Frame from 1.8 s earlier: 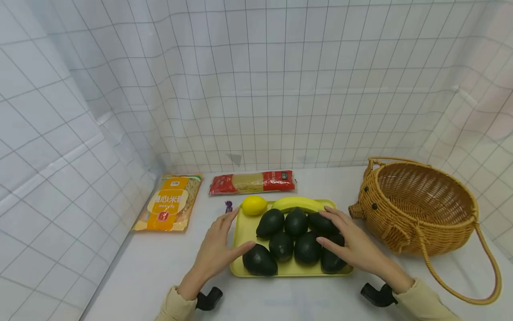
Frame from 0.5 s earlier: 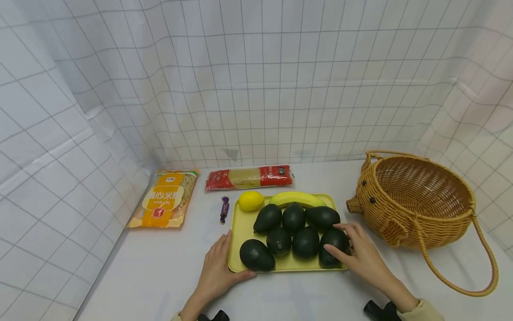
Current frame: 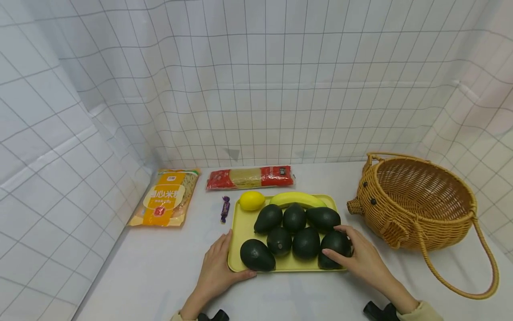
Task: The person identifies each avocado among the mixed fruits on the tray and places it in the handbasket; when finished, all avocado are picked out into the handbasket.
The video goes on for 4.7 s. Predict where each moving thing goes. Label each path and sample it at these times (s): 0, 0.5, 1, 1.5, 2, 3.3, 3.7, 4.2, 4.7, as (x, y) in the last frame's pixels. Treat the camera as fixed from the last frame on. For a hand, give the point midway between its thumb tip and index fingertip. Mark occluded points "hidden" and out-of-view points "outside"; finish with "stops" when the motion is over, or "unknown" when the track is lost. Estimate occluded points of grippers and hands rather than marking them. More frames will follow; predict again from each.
dark green avocado: (334, 249) (335, 250) (335, 250) (337, 248) (342, 239) (414, 183) (425, 180) (432, 180) (391, 187)
right hand: (321, 238) (321, 239) (322, 242) (324, 239) (329, 233) (405, 176) (414, 171) (420, 171) (415, 177)

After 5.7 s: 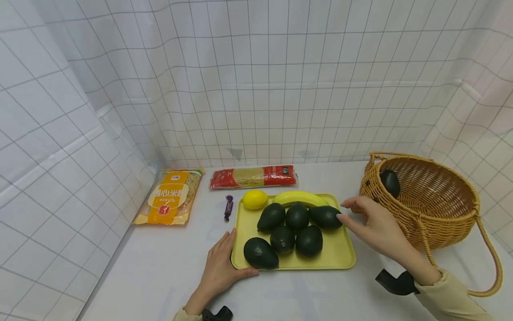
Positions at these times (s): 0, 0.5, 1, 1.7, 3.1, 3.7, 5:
dark green avocado: (325, 217) (325, 217) (326, 217) (325, 217) (329, 214) (335, 205) (397, 185)
right hand: (332, 212) (317, 208) (315, 209) (314, 212) (318, 208) (324, 202) (389, 181)

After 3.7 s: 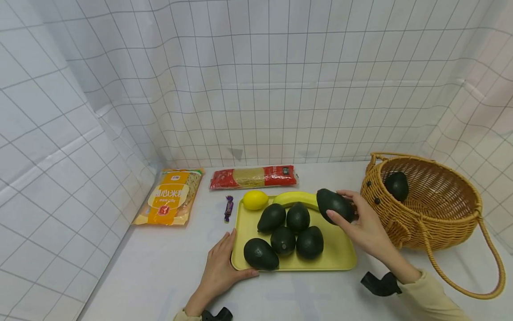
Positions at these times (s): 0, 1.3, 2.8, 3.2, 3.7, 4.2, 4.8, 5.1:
dark green avocado: (336, 206) (399, 187) (433, 215) stops
right hand: (325, 203) (390, 182) (418, 184) (407, 193) (363, 211) (316, 224) (299, 240) (298, 244)

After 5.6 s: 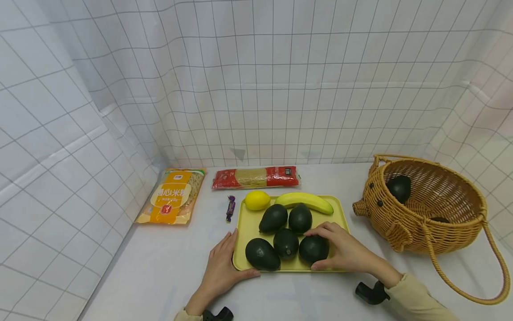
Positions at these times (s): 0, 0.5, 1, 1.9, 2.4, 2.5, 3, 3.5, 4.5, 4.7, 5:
dark green avocado: (313, 250) (316, 251) (320, 250) (330, 237) (342, 222) (346, 219) (380, 199) (410, 192) (429, 201) (415, 206) hidden
right hand: (300, 250) (302, 252) (305, 251) (313, 235) (326, 220) (330, 216) (364, 197) (396, 189) (418, 190) (417, 190) (391, 204)

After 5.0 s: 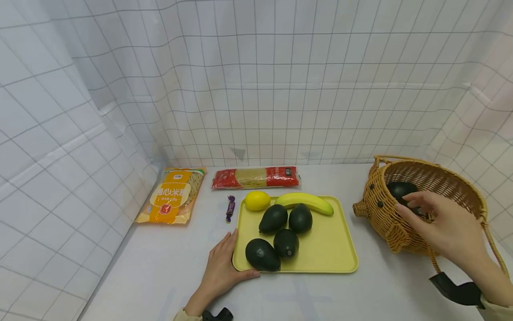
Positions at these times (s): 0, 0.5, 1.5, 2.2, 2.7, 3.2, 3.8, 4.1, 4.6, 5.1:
dark green avocado: (300, 219) (300, 219) (300, 219) (299, 218) (304, 220) (308, 223) (311, 225) (315, 224) (320, 216) (339, 203)
right hand: (392, 206) (329, 217) (291, 210) (285, 211) (288, 212) (295, 217) (298, 220) (301, 219) (306, 211) (325, 200)

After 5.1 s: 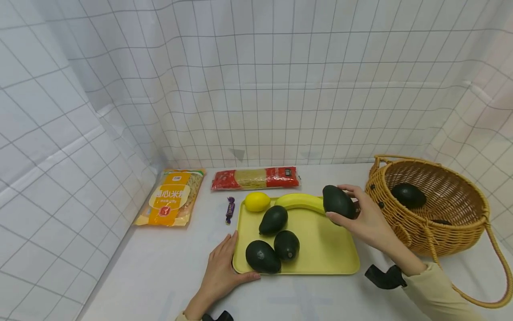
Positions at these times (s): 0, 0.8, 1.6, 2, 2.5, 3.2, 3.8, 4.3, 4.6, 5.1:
dark green avocado: (339, 204) (395, 187) (426, 191) (434, 193) (424, 207) hidden hidden hidden hidden hidden
right hand: (325, 201) (386, 186) (413, 187) (417, 187) (421, 192) (375, 210) (315, 219) (290, 225) (281, 227) (275, 232)

